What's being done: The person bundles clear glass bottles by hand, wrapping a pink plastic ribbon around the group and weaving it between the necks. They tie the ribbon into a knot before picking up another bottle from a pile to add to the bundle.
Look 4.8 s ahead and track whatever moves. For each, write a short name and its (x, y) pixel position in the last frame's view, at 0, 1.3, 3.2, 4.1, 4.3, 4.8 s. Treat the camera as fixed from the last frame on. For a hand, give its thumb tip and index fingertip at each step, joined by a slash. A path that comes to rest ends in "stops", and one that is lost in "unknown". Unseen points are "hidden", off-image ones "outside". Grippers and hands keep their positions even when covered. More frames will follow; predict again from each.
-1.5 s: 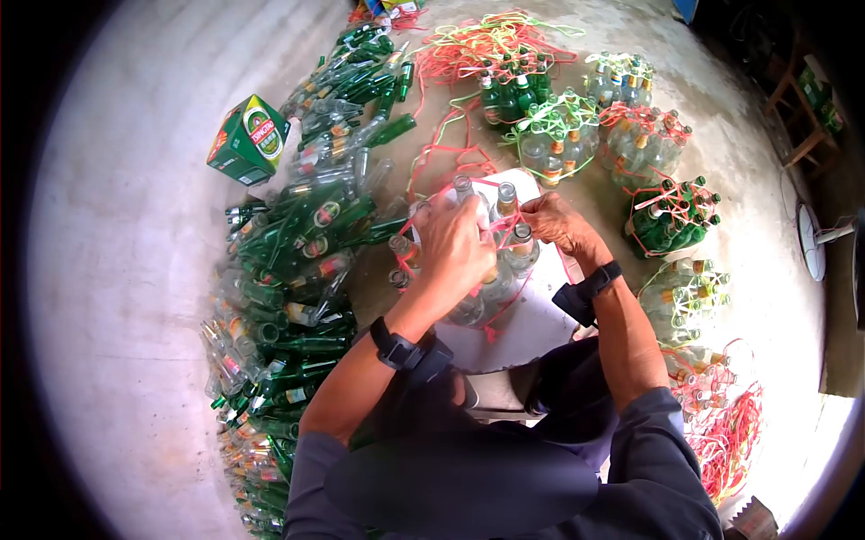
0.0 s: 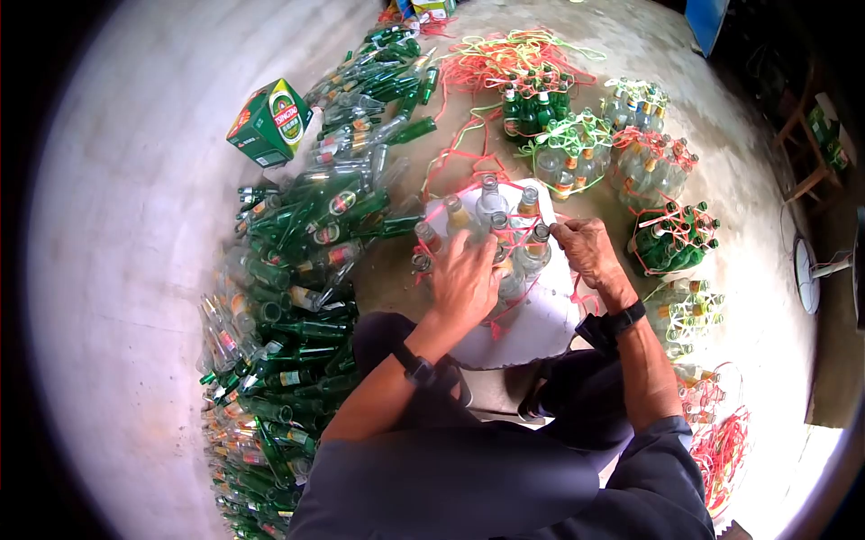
bundle of clear glass bottles: (484, 246) (479, 254) (495, 233) (506, 259) (516, 274) (510, 271)
pink plastic ribbon: (524, 232) (515, 265) (519, 258) (524, 283) stops
left hand: (501, 270)/(493, 236) (462, 284)/(410, 259) (518, 272)/(519, 233) (504, 275)/(509, 254) (514, 282)/(520, 253) (507, 269)/(514, 235)
right hand: (553, 225)/(563, 245) (551, 274)/(567, 292) (542, 299)/(540, 295) (537, 305)/(539, 314) stops

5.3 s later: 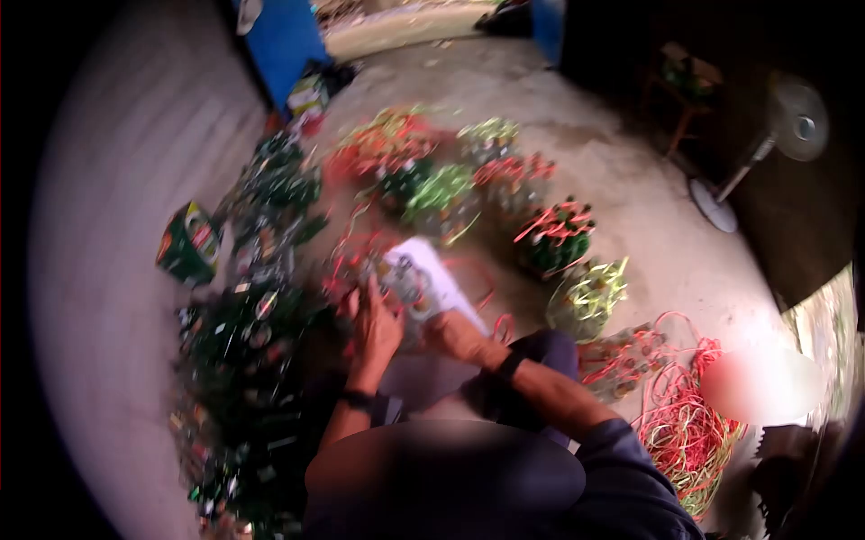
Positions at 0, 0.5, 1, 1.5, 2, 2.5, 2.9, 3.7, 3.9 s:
bundle of clear glass bottles: (385, 286) (375, 294) (365, 297) (365, 295) (371, 291) (376, 290) stops
pink plastic ribbon: (408, 310) (414, 309) (409, 299) (406, 282) (417, 280) (413, 281) (414, 285) (400, 285) (401, 287)
left hand: (399, 308)/(372, 272) (399, 310)/(370, 271) (394, 309)/(368, 277) (397, 308)/(369, 274) (399, 310)/(372, 272) (395, 289)/(393, 257) (400, 288)/(396, 259) (366, 282)/(366, 277) (366, 285)/(371, 278)
right hand: (426, 330)/(429, 339) (439, 317)/(442, 324) (431, 298)/(436, 296) (416, 274)/(417, 275) (424, 276)/(431, 278) (412, 280)/(420, 285) (414, 293)/(426, 291) (409, 282)/(414, 286) (418, 279)/(429, 286)

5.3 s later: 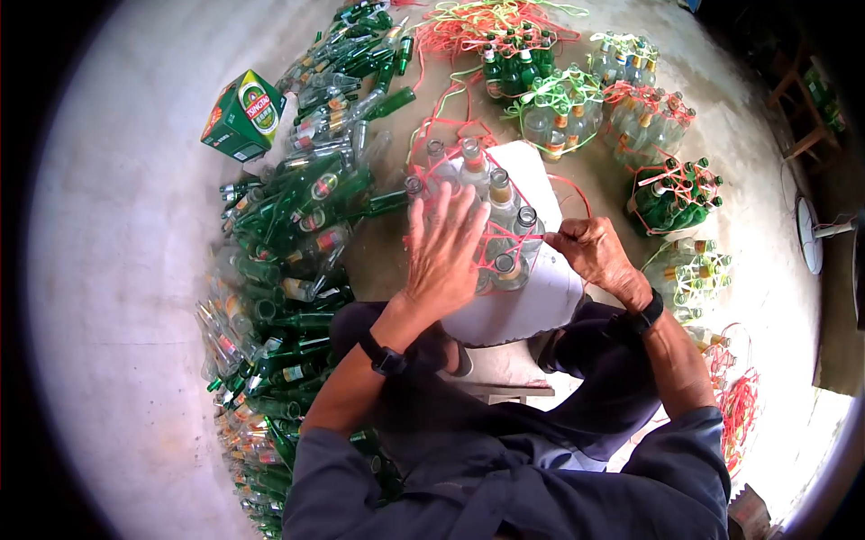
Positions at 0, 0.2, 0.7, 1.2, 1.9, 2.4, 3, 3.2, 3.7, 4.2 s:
bundle of clear glass bottles: (473, 219) (473, 221) (462, 220) (459, 224) (454, 229) (451, 237) (448, 229) (448, 225) (450, 220) (463, 220)
pink plastic ribbon: (516, 238) (509, 245) (493, 255) (498, 261) (502, 269) (498, 273) (485, 240) (483, 231) (508, 223) (508, 225)
left hand: (470, 253)/(486, 201) (457, 257)/(465, 198) (421, 250)/(431, 192) (483, 273)/(474, 208) (489, 266)/(487, 239) (487, 266)/(486, 238) (487, 262)/(487, 237) (486, 264)/(483, 232) (486, 264)/(484, 225) (486, 241)/(503, 212)
right hand: (550, 237)/(572, 243) (543, 250)/(566, 257) (526, 270)/(545, 280) (525, 268)/(541, 277) (520, 281)/(533, 292) (519, 286)/(530, 300) (503, 241)/(506, 238) (495, 224)/(507, 223) (516, 224)/(519, 228) (513, 234)/(515, 236)

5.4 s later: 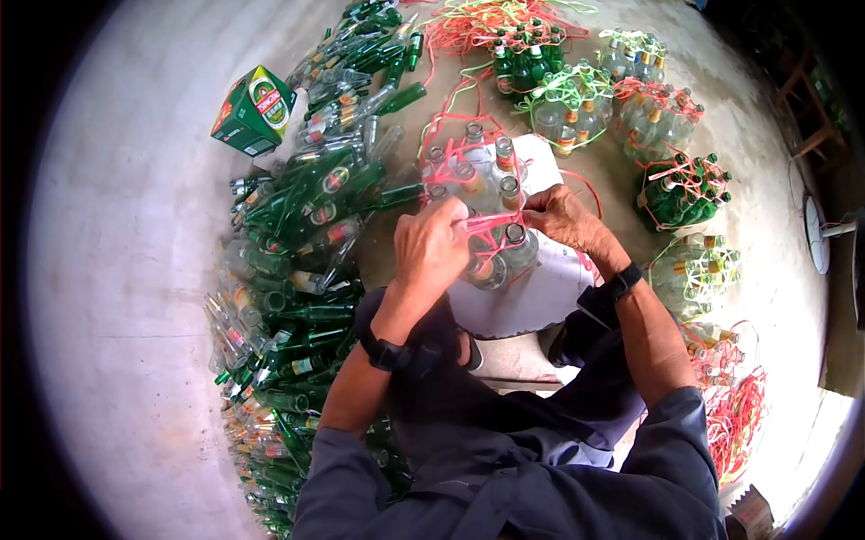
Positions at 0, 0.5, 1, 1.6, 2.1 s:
pink plastic ribbon: (497, 221) (496, 217) (498, 220) (516, 226) (524, 228)
left hand: (461, 222)/(460, 214) (449, 205)/(455, 198) (454, 216)/(465, 205) (493, 248)/(492, 207) (475, 249)/(494, 200)
right hand: (522, 216)/(528, 218) (518, 215)/(527, 222) (533, 221)/(542, 230) (536, 226)/(549, 234) (557, 231)/(560, 233)

